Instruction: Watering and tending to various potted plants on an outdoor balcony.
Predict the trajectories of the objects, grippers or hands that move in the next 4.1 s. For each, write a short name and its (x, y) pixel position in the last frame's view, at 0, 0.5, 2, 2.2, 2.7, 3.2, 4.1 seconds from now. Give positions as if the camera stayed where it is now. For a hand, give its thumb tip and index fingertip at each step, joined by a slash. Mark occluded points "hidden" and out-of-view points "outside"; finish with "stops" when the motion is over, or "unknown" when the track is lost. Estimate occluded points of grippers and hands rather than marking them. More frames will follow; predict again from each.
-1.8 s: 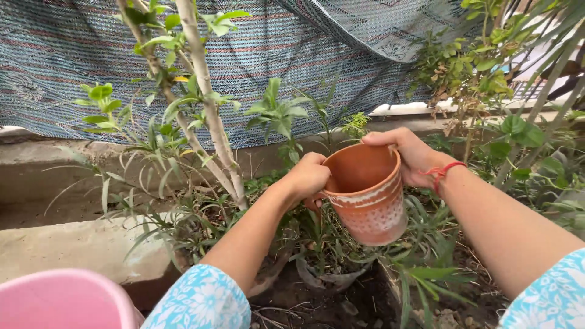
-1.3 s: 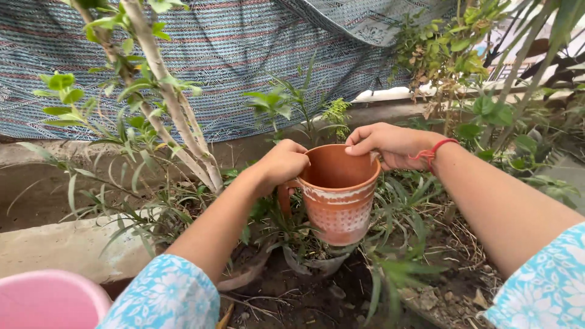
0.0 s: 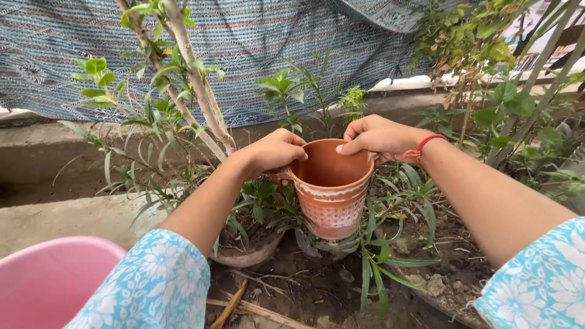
orange-brown plastic mug: (332, 187) (325, 198) (182, 222) (161, 222) (78, 220) (1, 276) outside
left hand: (302, 157)/(312, 159) (296, 166)/(307, 169) (145, 192)/(171, 179) (116, 196)/(146, 185) (14, 191)/(55, 183) outside outside/(22, 317)
right hand: (340, 150)/(348, 147) (334, 165)/(345, 159) (184, 174)/(187, 175) (159, 166)/(165, 175) (84, 152)/(77, 162) (16, 208)/(15, 210) (22, 291)/(8, 287)

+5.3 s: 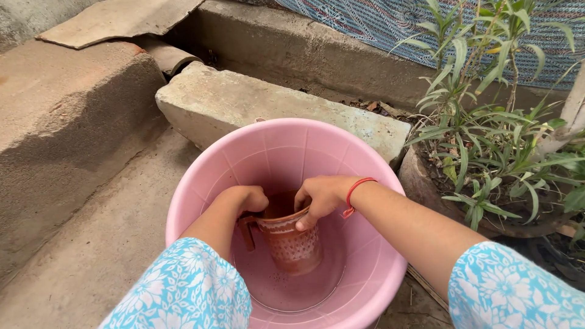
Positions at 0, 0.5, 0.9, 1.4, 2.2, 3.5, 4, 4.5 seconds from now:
orange-brown plastic mug: (288, 232) (291, 232) (295, 234) (292, 237) (288, 235) (292, 234) (295, 235) (300, 235)
left hand: (260, 206)/(262, 207) (265, 201)/(266, 212) (275, 193)/(264, 217) (265, 207)/(262, 218) (260, 210)/(257, 211) (252, 216)/(250, 216) (255, 214)/(252, 210) (255, 214)/(253, 211)
right hand: (304, 230)/(300, 212) (296, 211)/(300, 203) (301, 209)/(305, 204) (304, 216)/(298, 208) (306, 217)/(300, 213) (312, 211)/(299, 217) (301, 218)/(293, 213) (306, 217)/(299, 213)

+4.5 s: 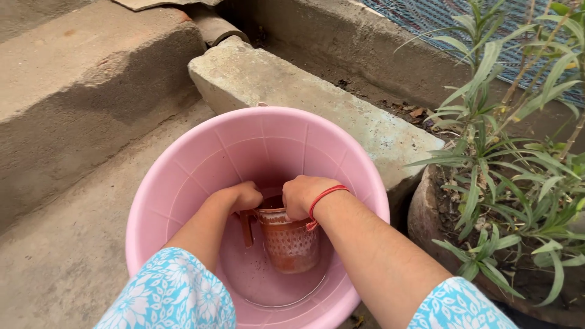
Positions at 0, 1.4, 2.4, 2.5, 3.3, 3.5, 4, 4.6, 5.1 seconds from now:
orange-brown plastic mug: (290, 234) (286, 230) (273, 214) (271, 209) (275, 210) (276, 215) (274, 222) (270, 228) (279, 225)
left hand: (254, 201)/(256, 196) (260, 202)/(259, 197) (249, 195)/(254, 183) (250, 189)/(254, 169) (251, 177)/(263, 164) (257, 176)/(264, 172) (251, 184)/(257, 185) (247, 181)/(254, 186) (261, 174)/(259, 180)
right hand: (294, 219)/(290, 213) (289, 232)/(295, 216) (292, 227)/(297, 214) (294, 222)/(298, 209) (293, 192)/(304, 180) (300, 195)/(305, 181) (301, 197)/(308, 188) (296, 201)/(301, 199) (310, 195)/(311, 198)

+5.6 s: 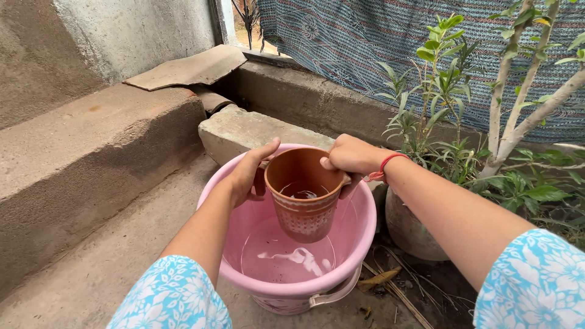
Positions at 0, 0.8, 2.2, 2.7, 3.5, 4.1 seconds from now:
orange-brown plastic mug: (304, 194) (323, 166) (448, 188) (446, 191) (448, 195) (458, 200)
left hand: (275, 139)/(274, 170) (289, 115)/(291, 134) (398, 143)/(404, 160) (417, 133)/(408, 159) (425, 160)/(416, 173) (434, 162)/(426, 177)
right hand: (323, 162)/(326, 175) (348, 131)/(347, 145) (472, 154)/(479, 166) (471, 163)/(468, 164) (471, 167)/(470, 159) (479, 172)/(480, 164)

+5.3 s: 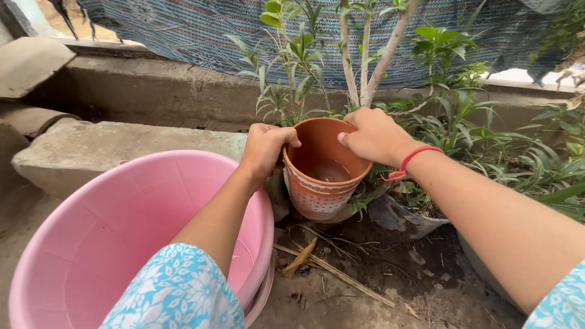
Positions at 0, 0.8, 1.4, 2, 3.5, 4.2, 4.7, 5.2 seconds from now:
orange-brown plastic mug: (324, 168) (385, 175) (425, 181) (421, 179) (416, 184) (416, 182) (426, 182) (439, 168)
left hand: (293, 140)/(290, 149) (356, 137)/(344, 155) (395, 150)/(383, 163) (323, 190)/(345, 188) (331, 152)/(311, 147) (343, 169)/(337, 157) (329, 165)/(333, 158) (348, 159)/(335, 157)
right hand: (342, 136)/(344, 130) (404, 143)/(398, 143) (442, 149)/(435, 149) (446, 150)/(439, 147) (436, 154)/(439, 162) (437, 155)/(430, 158) (448, 153)/(446, 159) (468, 142)/(460, 146)

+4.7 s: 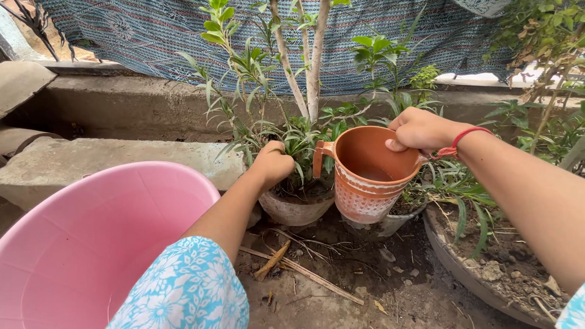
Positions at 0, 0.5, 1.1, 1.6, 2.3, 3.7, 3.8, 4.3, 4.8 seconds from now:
orange-brown plastic mug: (373, 174) (384, 159) (395, 158) (400, 152) (385, 153) (384, 159) (386, 159) (379, 154) (384, 155)
left hand: (283, 164)/(288, 157) (299, 157)/(288, 156) (328, 148)/(326, 171) (366, 120)/(353, 125) (386, 117)/(363, 140) (417, 126)/(387, 131) (421, 129)/(391, 133) (407, 117)/(381, 126) (415, 119)/(385, 129)
right hand: (389, 145)/(390, 151) (406, 132)/(402, 137) (417, 132)/(412, 134) (417, 125)/(412, 128) (410, 116)/(407, 126) (412, 150)/(410, 147) (406, 148)/(406, 147) (410, 151)/(403, 148) (410, 150)/(406, 147)

